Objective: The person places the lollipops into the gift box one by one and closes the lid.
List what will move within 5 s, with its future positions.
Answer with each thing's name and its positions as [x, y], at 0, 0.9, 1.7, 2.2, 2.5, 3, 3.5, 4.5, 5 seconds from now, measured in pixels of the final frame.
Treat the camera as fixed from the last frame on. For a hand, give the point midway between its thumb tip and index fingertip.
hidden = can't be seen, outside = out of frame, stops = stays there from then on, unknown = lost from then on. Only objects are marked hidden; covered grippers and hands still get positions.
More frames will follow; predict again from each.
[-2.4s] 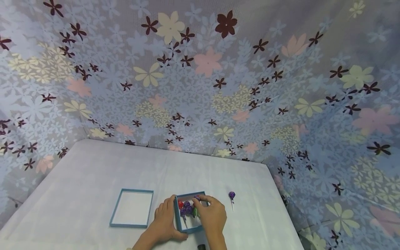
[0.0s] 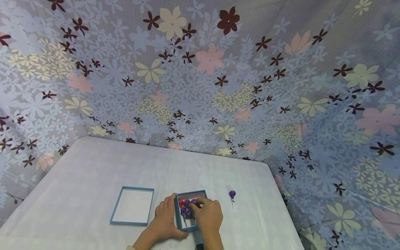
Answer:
right hand: [197, 201] [197, 204] [197, 204] [197, 204] [197, 204] [197, 201] [203, 196] [229, 189] [236, 189]

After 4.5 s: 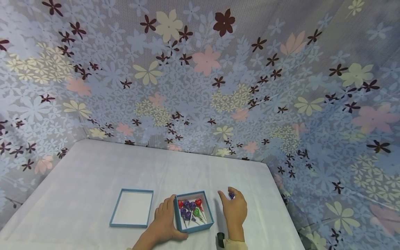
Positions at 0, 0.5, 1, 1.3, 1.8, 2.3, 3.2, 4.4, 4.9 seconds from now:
purple lollipop: [231, 196] [231, 196] [233, 194] [233, 193] [232, 193] [232, 194] [230, 192] [221, 192] [218, 193]
right hand: [229, 189] [236, 190] [238, 190] [239, 191] [239, 192] [238, 193] [235, 193] [226, 192] [223, 192]

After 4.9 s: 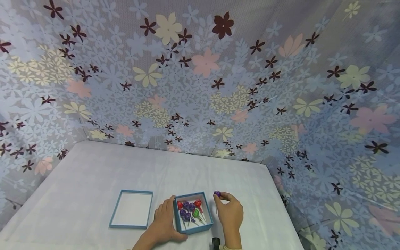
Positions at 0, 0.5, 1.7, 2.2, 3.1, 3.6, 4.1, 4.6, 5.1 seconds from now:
purple lollipop: [217, 194] [208, 198] [196, 205] [195, 209] [195, 209] hidden hidden hidden hidden
left hand: [187, 215] [187, 215] [186, 214] [186, 215] [187, 214] [179, 210] [141, 202] [131, 209] [131, 211]
right hand: [222, 193] [212, 197] [200, 206] [199, 208] [198, 206] [189, 186] [153, 202] [146, 211] [149, 212]

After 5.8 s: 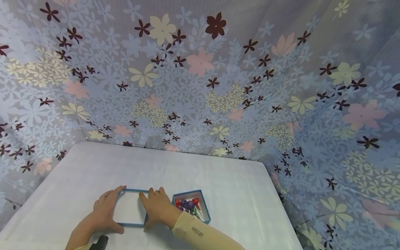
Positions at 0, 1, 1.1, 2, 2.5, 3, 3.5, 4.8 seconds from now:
blue gift box lid: [131, 208] [139, 201] [144, 200] [195, 208] [194, 213] [187, 208] [190, 209] [193, 207]
left hand: [132, 207] [139, 198] [142, 196] [182, 211] [184, 212] [178, 207] [183, 208] [190, 206]
right hand: [148, 210] [157, 201] [163, 200] [215, 205] [213, 208] [214, 195] [212, 214] [210, 203]

